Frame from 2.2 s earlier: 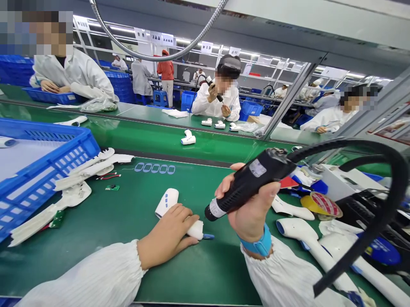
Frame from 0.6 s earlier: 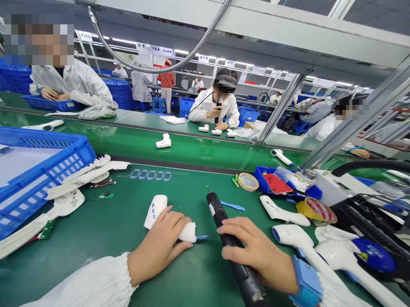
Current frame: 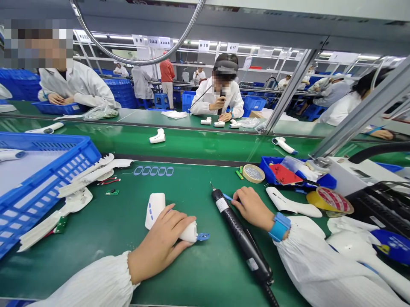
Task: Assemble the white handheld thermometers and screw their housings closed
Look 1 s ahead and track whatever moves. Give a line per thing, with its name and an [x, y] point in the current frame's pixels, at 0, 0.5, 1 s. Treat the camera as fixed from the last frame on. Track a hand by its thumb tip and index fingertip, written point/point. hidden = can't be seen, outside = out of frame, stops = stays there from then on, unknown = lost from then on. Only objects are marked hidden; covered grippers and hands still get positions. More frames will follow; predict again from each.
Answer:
white handheld thermometer: [165, 215] [164, 215] [157, 207]
blue plastic pry tool: [228, 198] [203, 231] [190, 219]
left hand: [190, 239]/[197, 221] [189, 237]/[196, 219] [185, 224]/[185, 214]
right hand: [234, 198]/[234, 199] [207, 226]/[204, 232] [189, 215]/[189, 219]

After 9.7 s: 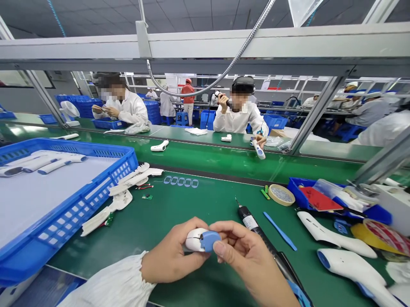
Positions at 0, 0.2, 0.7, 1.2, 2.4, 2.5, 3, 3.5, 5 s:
black electric screwdriver: [264, 240] [264, 240] [264, 240] [264, 240] [343, 219] [339, 220] [320, 216] [252, 201] [254, 250]
white handheld thermometer: [195, 240] [195, 242] [198, 237] [214, 233] [195, 230] [195, 230] [194, 230] [194, 230] [178, 208]
blue battery cover: [209, 240] [208, 240] [209, 236] [242, 230] hidden hidden hidden [224, 248] [187, 198]
left hand: [206, 253]/[210, 243] [204, 254]/[209, 248] [210, 242]/[212, 239] [211, 249]/[214, 239] [228, 241]/[228, 227] [231, 247]/[231, 232] [228, 245]/[232, 248] [222, 263]/[223, 242] [193, 207]/[189, 192]
right hand: [213, 240]/[208, 229] [210, 239]/[204, 228] [199, 238]/[193, 221] [216, 235]/[219, 222] outside/[317, 196] outside/[309, 195] outside/[292, 199] [276, 197]/[238, 191] [256, 253]/[242, 252]

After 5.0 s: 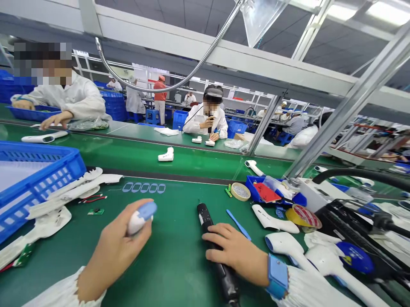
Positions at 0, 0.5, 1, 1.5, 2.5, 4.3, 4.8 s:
white handheld thermometer: [136, 223] [150, 243] [154, 252] [159, 268] [161, 278] hidden outside
blue battery cover: [147, 209] [142, 204] [149, 206] [159, 211] [164, 216] hidden hidden
pair of green batteries: [229, 190] [226, 193] [223, 195] [173, 206] [147, 236] hidden hidden
left hand: [153, 219]/[150, 201] [155, 202]/[158, 208] [158, 205]/[163, 214] [164, 210]/[168, 221] [167, 215]/[171, 223] outside outside
right hand: [219, 254]/[206, 256] [217, 186]/[219, 182] [216, 191]/[217, 192] [180, 199]/[179, 196] [168, 212]/[172, 207] unknown

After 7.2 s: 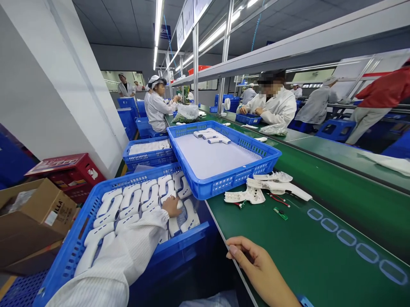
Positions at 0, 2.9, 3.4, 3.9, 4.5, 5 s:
white handheld thermometer: [220, 140] [221, 137] [220, 139] [258, 171] outside outside
left hand: [183, 204]/[182, 198] [218, 137]/[215, 134] [219, 138]/[217, 136] [255, 178]/[250, 165] unknown

